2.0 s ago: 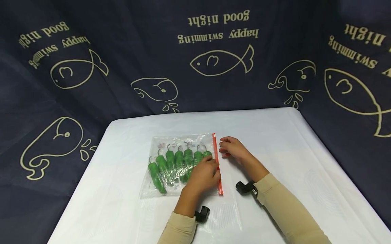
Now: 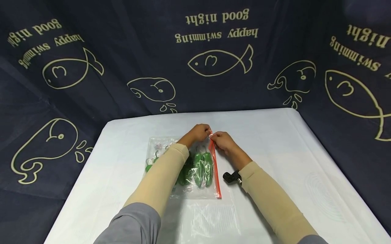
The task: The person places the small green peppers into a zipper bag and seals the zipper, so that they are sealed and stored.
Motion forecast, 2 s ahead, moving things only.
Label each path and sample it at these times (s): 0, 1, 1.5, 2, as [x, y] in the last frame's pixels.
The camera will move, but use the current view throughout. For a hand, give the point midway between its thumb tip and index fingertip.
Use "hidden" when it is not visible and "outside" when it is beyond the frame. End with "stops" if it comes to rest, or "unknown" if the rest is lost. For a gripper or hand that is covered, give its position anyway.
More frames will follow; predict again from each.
left hand: [211, 133] [210, 132] [207, 130] [202, 124]
right hand: [212, 139] [212, 144] [212, 160] [218, 184]

